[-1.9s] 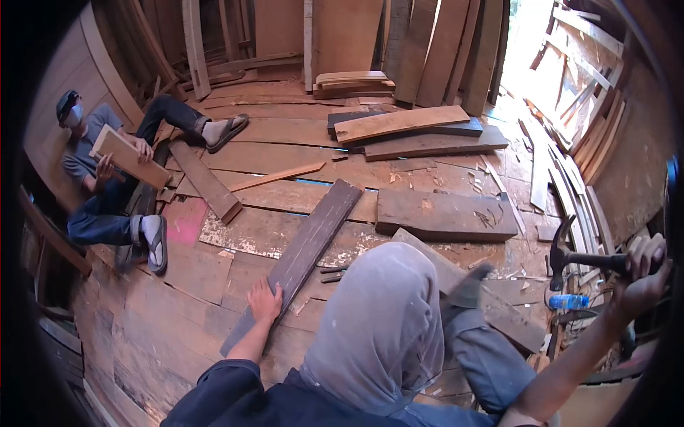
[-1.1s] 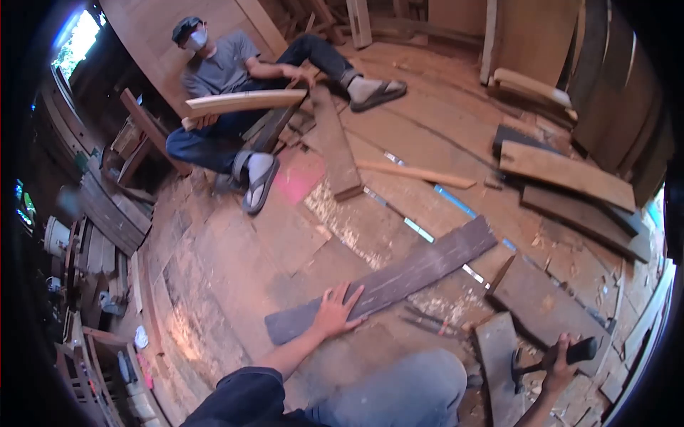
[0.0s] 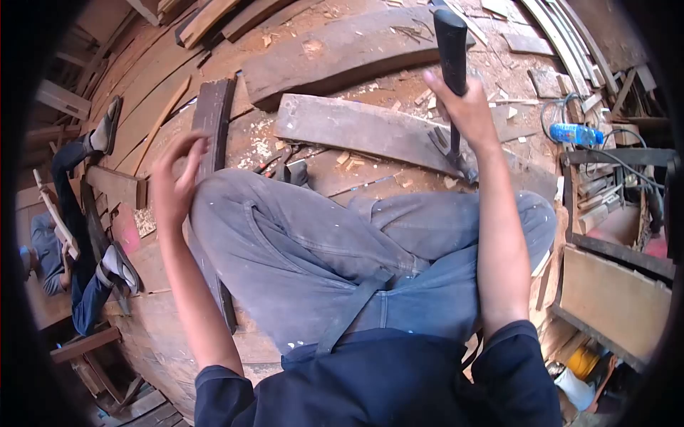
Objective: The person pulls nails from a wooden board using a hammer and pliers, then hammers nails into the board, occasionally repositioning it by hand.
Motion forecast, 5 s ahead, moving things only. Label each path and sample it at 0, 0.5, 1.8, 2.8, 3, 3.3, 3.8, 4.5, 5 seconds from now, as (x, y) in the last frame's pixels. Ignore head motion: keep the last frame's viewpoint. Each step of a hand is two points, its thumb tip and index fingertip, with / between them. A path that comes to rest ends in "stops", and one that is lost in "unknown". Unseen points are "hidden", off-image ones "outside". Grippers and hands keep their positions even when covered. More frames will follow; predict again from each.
claw hammer with black handle: (455, 96) (443, 85) (376, 83) (393, 155) (384, 147) (379, 151) (390, 190) (424, 163) (410, 157)
left hand: (198, 144)/(204, 136) (404, 208)/(394, 196) (248, 51)/(272, 42) (373, 233)/(360, 199) (369, 217)/(357, 180) (356, 223)/(350, 187) (378, 283)/(369, 234) (366, 123)/(356, 111) (359, 114)/(348, 107)
right hand: (425, 75)/(441, 102) (423, 102)/(438, 125) (407, 104)/(427, 110) (389, 132)/(407, 131) (382, 125)/(400, 122) (377, 128)/(395, 127) (397, 143)/(386, 132) (418, 140)/(411, 134) (401, 151)/(403, 142)

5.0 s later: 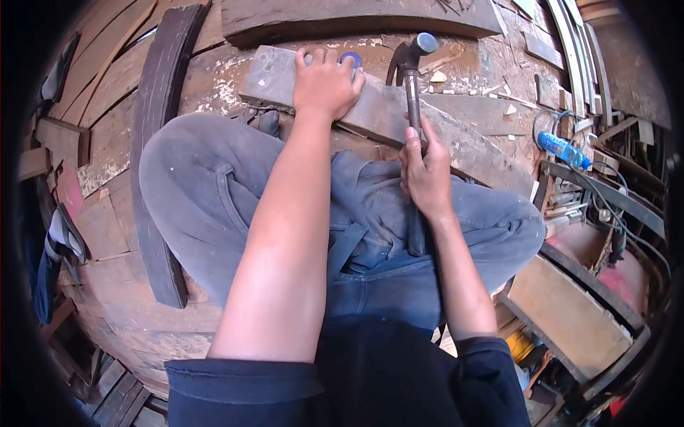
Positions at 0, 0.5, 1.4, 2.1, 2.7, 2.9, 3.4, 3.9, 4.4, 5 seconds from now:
claw hammer with black handle: (415, 139) (411, 140) (409, 139) (439, 118) (433, 114) (422, 123) (431, 118) (468, 172) (419, 119) (444, 167)
left hand: (359, 71)/(346, 59) (363, 68)/(345, 61) (358, 65)/(345, 61) (356, 65)/(343, 62) (356, 64)/(343, 62) (355, 65)/(342, 63) (357, 65)/(343, 63) (358, 58)/(348, 54) stops
right hand: (408, 131)/(409, 119) (401, 135)/(403, 137) (402, 133)/(403, 144) (427, 107)/(427, 127) (425, 111)/(429, 126) (413, 119)/(416, 129) (420, 113)/(425, 129) (464, 174)/(465, 196) (411, 115)/(413, 130) (442, 167)/(428, 168)

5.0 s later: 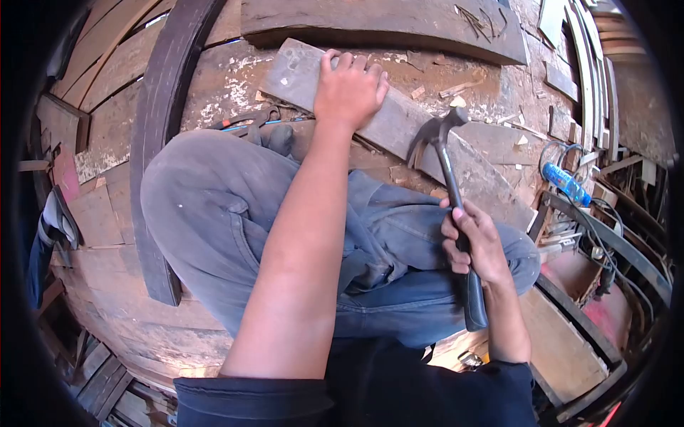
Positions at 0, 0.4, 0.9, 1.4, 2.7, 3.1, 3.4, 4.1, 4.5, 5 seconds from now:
claw hammer with black handle: (457, 208) (453, 156) (459, 164) (454, 172) (522, 127) (574, 130) (598, 162) (619, 202) (608, 180) (542, 145)
weathered gray wooden board: (411, 130) (409, 133) (410, 135) (412, 136) (423, 141) (426, 143) (448, 154) (486, 180) (486, 180) (420, 135)
right hand: (456, 209)/(442, 206) (451, 151)/(432, 141) (471, 173)/(450, 154) (470, 269)/(471, 242) (596, 136)/(578, 157) (656, 189)/(636, 196) (643, 162)/(626, 169) (646, 193)/(637, 195) (640, 174)/(635, 176) (523, 105)/(536, 98)

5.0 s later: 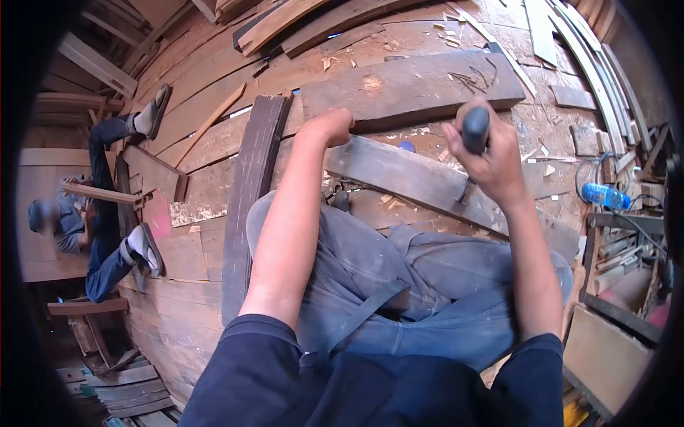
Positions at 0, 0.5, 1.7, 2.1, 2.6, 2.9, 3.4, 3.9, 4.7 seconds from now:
claw hammer with black handle: (473, 149) (517, 218) (506, 232) (442, 158) (416, 170) (418, 177) (469, 191) (415, 185) (410, 185)
weathered gray wooden board: (444, 187) (459, 194) (485, 204) (465, 194) (467, 196) stops
left hand: (341, 137)/(348, 127) (355, 149)/(349, 142) (365, 157)/(364, 161) (360, 152)/(352, 154) (362, 154)/(356, 156) stops
right hand: (441, 132)/(460, 123) (522, 245)/(528, 221) (506, 239)/(509, 211) (435, 176)/(442, 170) (417, 184)/(422, 173) (417, 188)/(422, 176) (461, 201)/(464, 194) (410, 190)/(417, 188) (405, 194)/(415, 188)

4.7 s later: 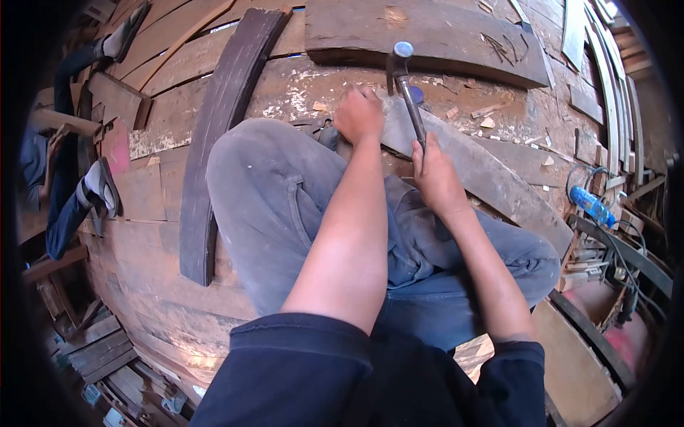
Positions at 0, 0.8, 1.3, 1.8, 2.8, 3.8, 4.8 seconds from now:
claw hammer with black handle: (420, 137) (417, 126) (416, 133) (427, 162) (421, 135) (464, 199) (447, 117)
left hand: (361, 89)/(356, 93) (362, 90)/(357, 93) (363, 91)/(360, 95) (365, 89)/(362, 95) (365, 89)/(362, 94) (375, 94)/(373, 97) (372, 90)/(368, 93)
right hand: (414, 145)/(423, 141) (412, 140)/(421, 134) (412, 144)/(423, 141) (422, 173)/(429, 170) (413, 148)/(425, 140) (453, 213)/(450, 215) (462, 130)/(446, 123)

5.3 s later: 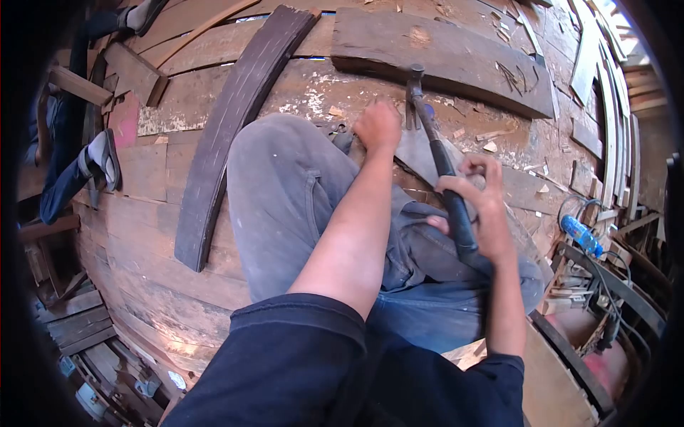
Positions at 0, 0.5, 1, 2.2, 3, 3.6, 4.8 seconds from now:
claw hammer with black handle: (442, 162) (469, 127) (466, 115) (394, 66) (508, 128) (417, 78) (446, 91)
left hand: (389, 102)/(384, 103) (388, 102)/(383, 101) (389, 101)/(384, 101) (386, 102)/(384, 103) (387, 102)/(383, 104) (388, 106)/(381, 104) (395, 141)/(371, 134)
right hand: (435, 217)/(447, 188) (476, 135)/(473, 147) (490, 118)/(479, 129) (321, 0)/outside (596, 108)/(574, 108) (354, 21)/(369, 10) (449, 2)/(447, 6)

